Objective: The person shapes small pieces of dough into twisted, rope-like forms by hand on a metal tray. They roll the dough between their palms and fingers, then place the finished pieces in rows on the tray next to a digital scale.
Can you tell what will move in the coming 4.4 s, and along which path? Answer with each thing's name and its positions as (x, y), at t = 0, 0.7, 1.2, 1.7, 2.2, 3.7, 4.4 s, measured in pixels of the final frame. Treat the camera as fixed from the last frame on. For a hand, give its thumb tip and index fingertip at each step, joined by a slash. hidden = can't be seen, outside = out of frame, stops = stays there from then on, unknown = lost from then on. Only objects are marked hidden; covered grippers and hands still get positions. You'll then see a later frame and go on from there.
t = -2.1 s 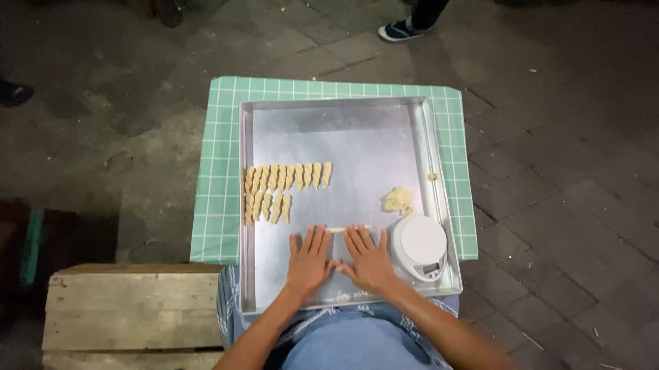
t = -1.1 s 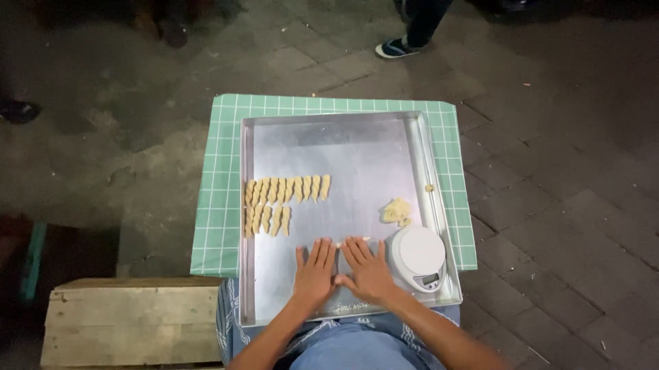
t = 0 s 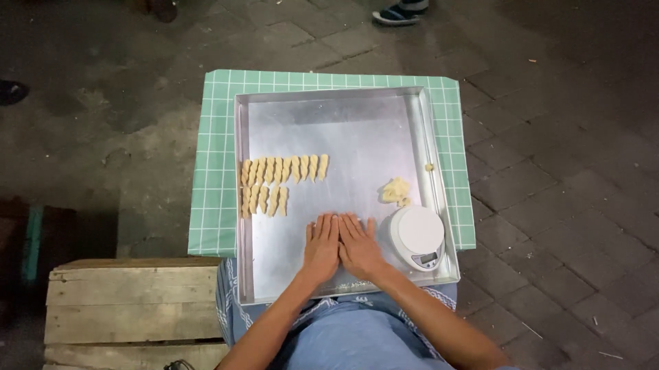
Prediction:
thin dough rope: (339, 220) (336, 219) (336, 221) (336, 223) (336, 225) (330, 207) (332, 214)
left hand: (335, 243)/(336, 219) (337, 244)/(329, 213) (337, 248)/(329, 219) (331, 242)/(329, 213) (337, 250)/(325, 216) (328, 237)/(320, 208) (329, 252)/(321, 219)
right hand: (338, 243)/(338, 221) (333, 243)/(340, 212) (322, 253)/(329, 217) (320, 245)/(329, 213) (335, 247)/(342, 215) (315, 242)/(322, 206) (325, 252)/(328, 220)

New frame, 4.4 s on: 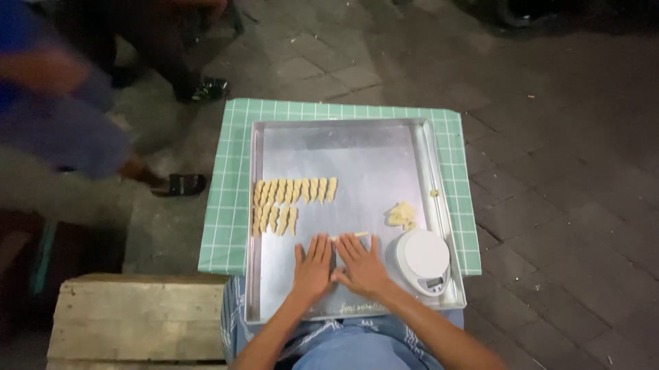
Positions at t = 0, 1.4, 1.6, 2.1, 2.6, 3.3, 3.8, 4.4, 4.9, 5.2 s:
left hand: (336, 275)/(329, 242) (336, 262)/(329, 233) (337, 269)/(328, 237) (339, 270)/(333, 237) (337, 261)/(331, 230) (327, 241)/(329, 236) (339, 260)/(339, 237) (339, 268)/(334, 244) (342, 268)/(339, 244) (338, 272)/(338, 243)
right hand: (333, 274)/(336, 243) (328, 269)/(335, 234) (330, 269)/(336, 235) (325, 275)/(332, 237) (330, 263)/(334, 232) (367, 238)/(359, 234) (342, 255)/(338, 237) (340, 268)/(341, 246) (343, 265)/(342, 244) (343, 259)/(340, 240)

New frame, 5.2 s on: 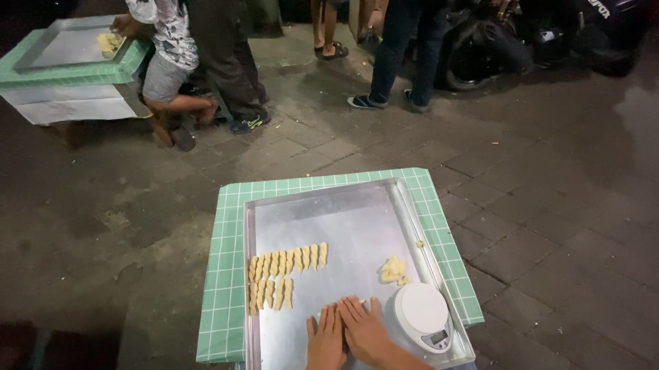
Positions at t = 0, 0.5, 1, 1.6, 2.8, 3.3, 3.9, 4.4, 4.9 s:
left hand: (343, 340)/(339, 308) (340, 350)/(336, 312) (343, 346)/(337, 313) (341, 343)/(336, 309) (343, 343)/(335, 312) (342, 340)/(334, 311) (340, 349)/(335, 311) (343, 341)/(334, 301) (330, 311)/(330, 307)
right hand: (345, 324)/(340, 304) (347, 335)/(346, 311) (350, 333)/(348, 308) (345, 326)/(343, 303) (342, 332)/(340, 307) (344, 333)/(341, 309) (344, 328)/(342, 306) (340, 320)/(337, 297) (365, 303)/(358, 302)

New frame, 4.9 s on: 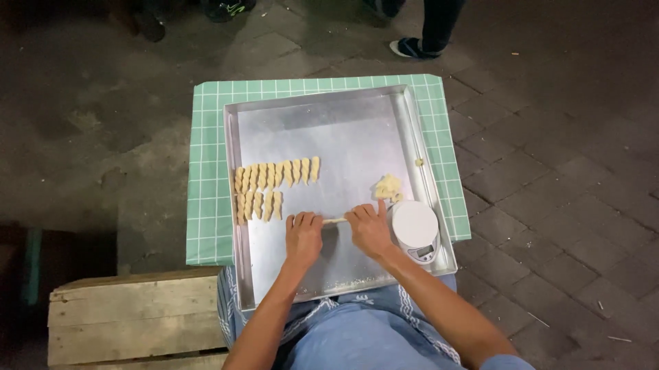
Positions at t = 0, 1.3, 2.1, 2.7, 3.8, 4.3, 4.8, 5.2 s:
left hand: (319, 225)/(320, 222) (319, 249)/(316, 216) (322, 253)/(321, 219) (328, 250)/(322, 222) (330, 250)/(318, 223) (334, 254)/(323, 223) (327, 241)/(320, 212) (327, 240)/(319, 211)
right hand: (355, 220)/(348, 218) (309, 259)/(317, 221) (318, 251)/(323, 219) (319, 254)/(325, 219) (334, 248)/(343, 216) (314, 260)/(320, 222) (316, 246)/(324, 212) (318, 244)/(326, 208)

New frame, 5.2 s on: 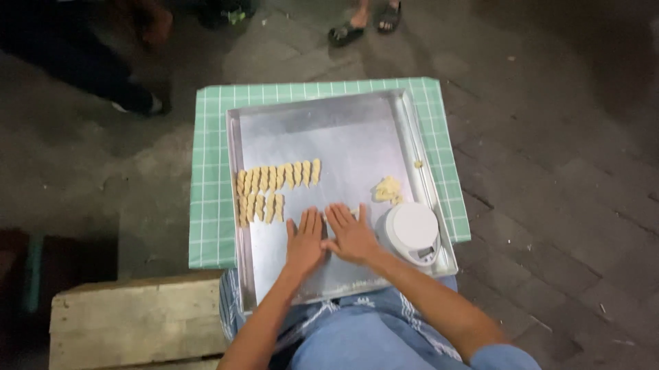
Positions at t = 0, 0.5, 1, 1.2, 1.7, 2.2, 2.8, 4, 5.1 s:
right hand: (320, 246)/(327, 211) (319, 239)/(328, 201) (313, 242)/(321, 209) (321, 253)/(327, 218) (320, 237)/(326, 204) (329, 230)/(335, 199) (320, 241)/(325, 209) (335, 229)/(336, 209) (340, 231)/(349, 202)

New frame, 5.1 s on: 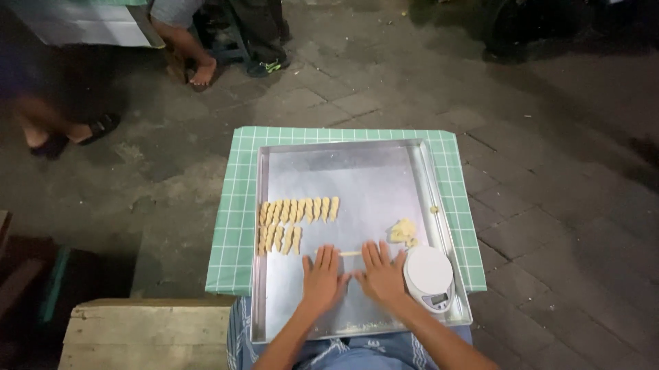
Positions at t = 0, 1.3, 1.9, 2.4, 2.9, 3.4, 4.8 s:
left hand: (349, 274)/(336, 250) (328, 287)/(330, 255) (333, 287)/(333, 257) (345, 282)/(345, 256) (337, 283)/(336, 256) (337, 295)/(333, 267) (348, 271)/(335, 245)
right hand: (353, 272)/(364, 244) (340, 273)/(340, 253) (330, 289)/(333, 258) (322, 289)/(330, 254) (326, 293)/(336, 257) (333, 301)/(341, 266) (348, 271)/(360, 242)

